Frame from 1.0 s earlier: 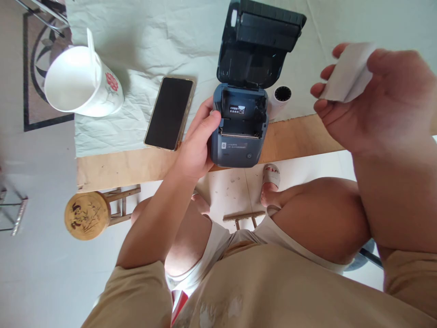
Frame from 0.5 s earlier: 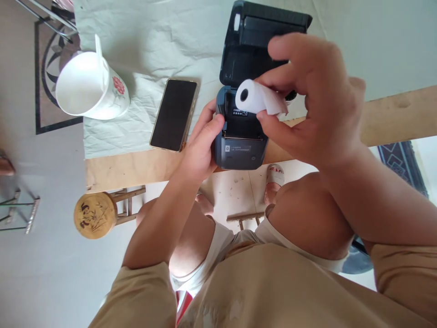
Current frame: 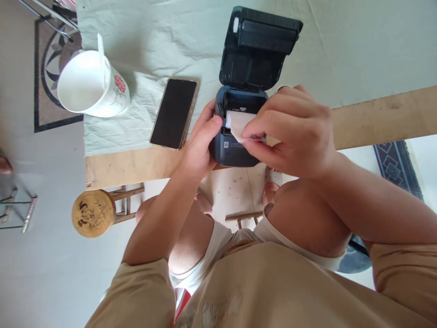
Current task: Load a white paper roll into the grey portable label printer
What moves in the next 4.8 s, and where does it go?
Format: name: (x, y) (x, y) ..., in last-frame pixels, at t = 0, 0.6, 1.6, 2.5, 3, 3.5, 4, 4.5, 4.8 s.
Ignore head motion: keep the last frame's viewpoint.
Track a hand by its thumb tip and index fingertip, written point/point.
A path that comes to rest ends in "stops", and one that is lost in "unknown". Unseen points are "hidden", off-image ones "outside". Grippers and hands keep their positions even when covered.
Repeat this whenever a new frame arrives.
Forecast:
long white paper roll with narrow core: (242, 125) (246, 129) (243, 155) (239, 144) (248, 125) (299, 97) (343, 73) stops
short white paper roll with wide black core: (280, 99) (280, 99) (280, 99) (280, 99) (280, 99) (280, 99) (280, 99) (281, 96) (290, 87)
left hand: (220, 110)/(234, 105) (242, 138)/(237, 98) (222, 111)/(238, 100) (211, 102)/(239, 104) (230, 109)/(244, 111) (223, 108)/(236, 119) (224, 106)/(238, 119) (223, 107)/(241, 112) (222, 108)/(240, 116)
right hand: (247, 131)/(251, 138) (294, 93)/(311, 11) (249, 139)/(246, 102) (257, 129)/(268, 90) (257, 120)/(254, 113) unknown

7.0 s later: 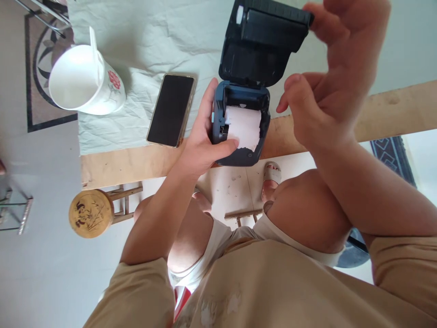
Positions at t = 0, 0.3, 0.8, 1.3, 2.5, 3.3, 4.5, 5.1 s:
short white paper roll with wide black core: (243, 125) (241, 128) (240, 138) (237, 148) (238, 144) (241, 125) (306, 86) (284, 98)
left hand: (242, 140)/(221, 77) (241, 139)/(214, 77) (240, 140)/(216, 76) (227, 114)/(229, 105) (210, 98)/(226, 105) (226, 110)/(238, 103) (222, 104)/(236, 104) (224, 105)/(237, 103)
right hand: (289, 88)/(309, 2) (265, 109)/(266, 103) (251, 129)/(251, 113) (248, 138)/(243, 85) (244, 139)/(250, 68) (260, 104)/(259, 103) (279, 107)/(286, 91) (322, 90)/(341, 38)

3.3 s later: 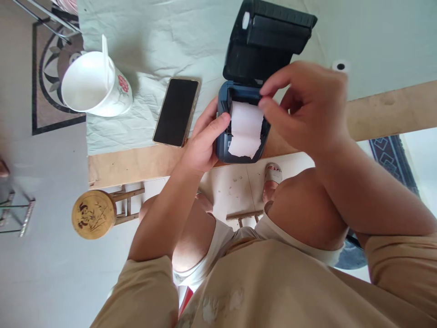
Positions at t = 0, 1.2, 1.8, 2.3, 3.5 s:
grey portable label printer: (244, 117) (238, 124) (240, 122) stops
long white paper roll with narrow core: (339, 68) (339, 68) (339, 68) (346, 64) (247, 117)
short white paper roll with wide black core: (246, 123) (302, 90) (284, 101) stops
right hand: (263, 104)/(262, 103) (281, 107)/(287, 92) (321, 91)/(337, 43) (335, 82)/(356, 32) (263, 113)/(258, 120)

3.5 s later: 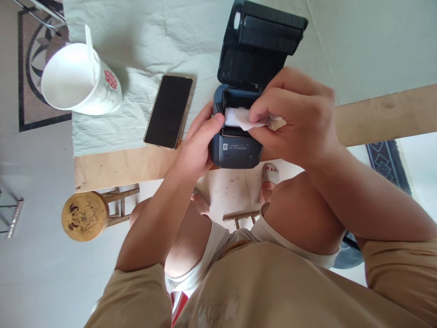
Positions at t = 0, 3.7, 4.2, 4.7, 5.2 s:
grey portable label printer: (239, 122) (244, 110) (244, 110) (236, 127) (237, 126)
long white paper roll with narrow core: (244, 118) (245, 118) (245, 118) (236, 133) (238, 133)

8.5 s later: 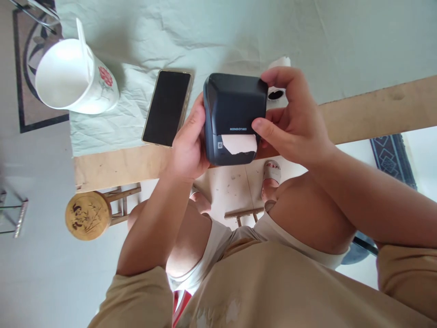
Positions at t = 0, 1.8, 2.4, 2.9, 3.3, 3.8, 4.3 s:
long white paper roll with narrow core: (240, 144) hidden (334, 63) stops
short white paper roll with wide black core: (278, 84) (278, 84) (278, 84) (276, 87) (277, 101) (292, 92) (258, 108)
left hand: (198, 99)/(222, 96) (213, 102)/(232, 106) (212, 101)/(233, 105) (208, 107)/(228, 103) (207, 108)/(228, 104) (207, 107)/(228, 104) (213, 106)/(228, 104)

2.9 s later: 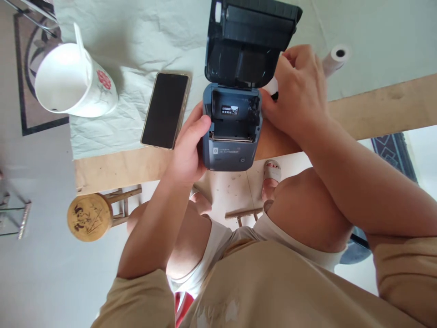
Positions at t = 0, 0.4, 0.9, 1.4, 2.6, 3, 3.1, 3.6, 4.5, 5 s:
short white paper roll with wide black core: (272, 88) (275, 102) (288, 93) (253, 112) (235, 131) (239, 151) (237, 152) (237, 152) (234, 145) (233, 146)
left hand: (204, 110)/(224, 105) (203, 111)/(224, 107) (202, 110)/(224, 106) (209, 109)/(224, 106) (230, 140)/(213, 89) (231, 142)/(215, 92) (215, 126)/(214, 92) (210, 108)/(229, 101) (192, 99)/(219, 109) (193, 94)/(226, 109)
right hand: (264, 92)/(267, 77) (270, 113)/(264, 86) (285, 93)/(278, 75) (255, 121)/(252, 103) (280, 100)/(292, 20) (248, 132)/(242, 93) (245, 135)/(241, 94) (243, 140)/(242, 95) (249, 132)/(236, 79) (245, 141)/(242, 84)

